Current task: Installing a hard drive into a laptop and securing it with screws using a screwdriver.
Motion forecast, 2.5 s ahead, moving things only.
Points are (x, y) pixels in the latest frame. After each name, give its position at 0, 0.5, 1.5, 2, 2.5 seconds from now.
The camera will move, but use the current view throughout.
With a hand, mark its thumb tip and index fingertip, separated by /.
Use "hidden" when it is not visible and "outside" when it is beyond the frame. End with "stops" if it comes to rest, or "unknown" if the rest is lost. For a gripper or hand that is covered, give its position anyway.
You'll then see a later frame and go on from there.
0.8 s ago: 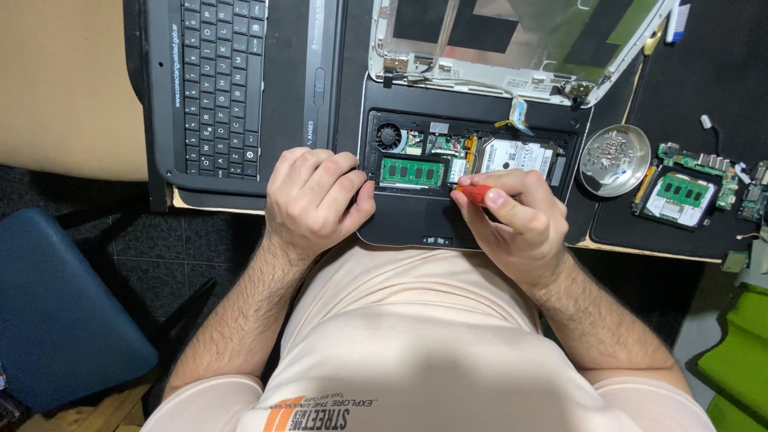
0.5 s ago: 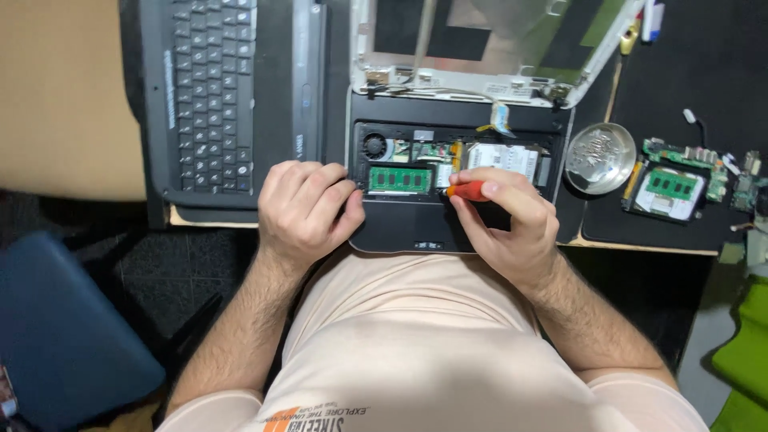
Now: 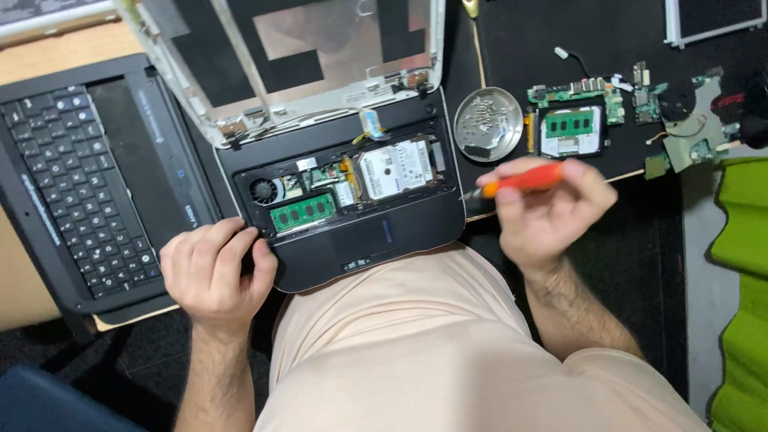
orange-handled screwdriver: (518, 182) (540, 112) (543, 108) (402, 111) (240, 125)
left hand: (264, 238)/(258, 231) (251, 223)/(251, 218) (247, 217)/(240, 202) (243, 214)/(238, 203) (240, 210)/(235, 202)
right hand: (506, 191)/(568, 169) (522, 119)/(579, 98) (520, 116)/(584, 97) (389, 134)/(438, 73) (247, 142)/(235, 88)

